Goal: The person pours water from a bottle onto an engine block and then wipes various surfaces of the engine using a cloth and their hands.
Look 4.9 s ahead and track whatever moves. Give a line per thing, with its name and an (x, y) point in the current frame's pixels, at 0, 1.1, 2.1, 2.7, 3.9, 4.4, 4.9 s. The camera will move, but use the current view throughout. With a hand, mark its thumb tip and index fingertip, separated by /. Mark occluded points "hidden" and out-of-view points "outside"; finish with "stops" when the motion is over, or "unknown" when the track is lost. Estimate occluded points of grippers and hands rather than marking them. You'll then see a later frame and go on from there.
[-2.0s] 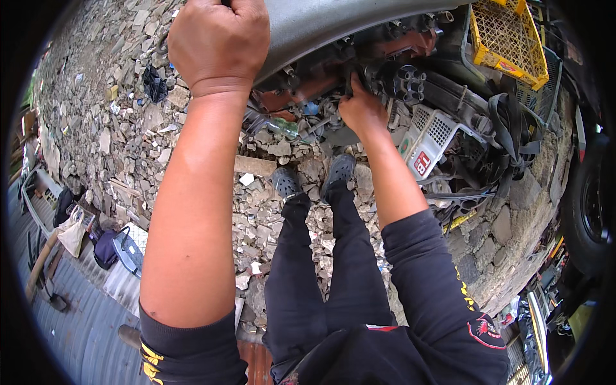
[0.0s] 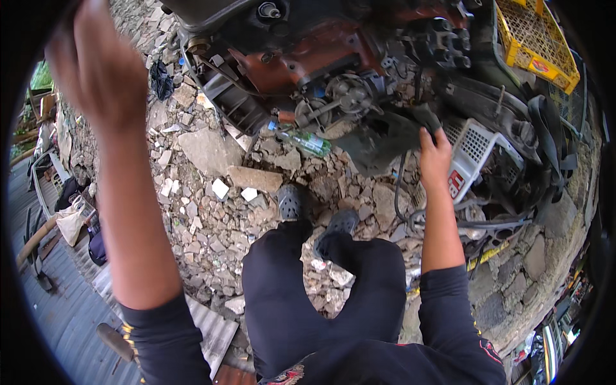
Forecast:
clear plastic bottle with blue cap: (304, 141) (298, 142) (303, 125) (305, 124) (389, 8) outside outside
dark green cloth: (383, 138) (360, 154) stops
right hand: (420, 128)/(418, 118) (404, 107)/(406, 97) (355, 144)/(348, 139) (330, 136)/(311, 133) (396, 58)/outside (398, 3)/outside (413, 6)/outside

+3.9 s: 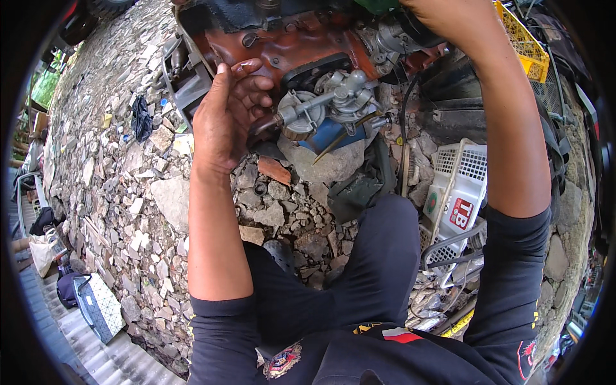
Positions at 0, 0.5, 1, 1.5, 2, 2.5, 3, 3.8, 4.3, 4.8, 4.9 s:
clear plastic bottle with blue cap: (378, 6) (384, 2) (385, 0) (442, 30) (401, 115) (396, 111) (393, 101) (223, 200) (189, 179) (188, 152) (187, 154)
left hand: (220, 66)/(259, 64) (218, 68)/(256, 67) (216, 69)/(255, 68) (215, 65)/(261, 65) (340, 94)/(340, 118) (397, 121)/(388, 132) (401, 151)/(380, 117) (240, 226)/(229, 183) (202, 182)/(185, 174) (201, 156)/(184, 152) (203, 157)/(186, 151)
right hand: outside outside outside (409, 45)/(409, 5) (393, 128)/(412, 89) (402, 129)/(412, 107) (410, 148)/(405, 133) (251, 218)/(236, 166) (393, 170)/(388, 158) (425, 169)/(424, 163) (426, 169)/(425, 163)

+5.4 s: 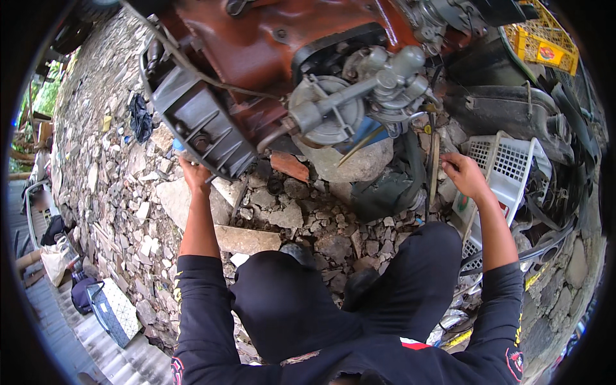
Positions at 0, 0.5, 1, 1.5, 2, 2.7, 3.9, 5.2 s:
dark green cloth: (388, 190) (388, 190) (405, 178) (462, 167) hidden (384, 166) (424, 124) (403, 112)
left hand: (206, 152)/(190, 147) (199, 175)/(185, 174) (177, 203)/(172, 194) (126, 88)/(125, 83) (157, 55)/(160, 47) (170, 50)/(171, 42) (165, 52)/(169, 44) (164, 59)/(168, 49)
right hand: (446, 165)/(445, 157) (424, 167)/(428, 162) (415, 147)/(423, 145) (462, 113)/(452, 111) (538, 120)/(530, 95) (367, 44)/(360, 24) (388, 9)/(399, 7) outside

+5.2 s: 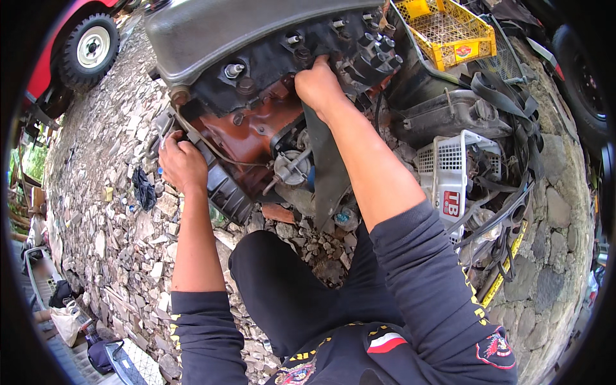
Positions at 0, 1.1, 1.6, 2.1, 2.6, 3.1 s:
right hand: (306, 77)/(322, 54) (314, 90)/(330, 68) (320, 106)/(319, 81) (318, 97)/(313, 71) (316, 88)/(315, 57) (313, 94)/(317, 62)

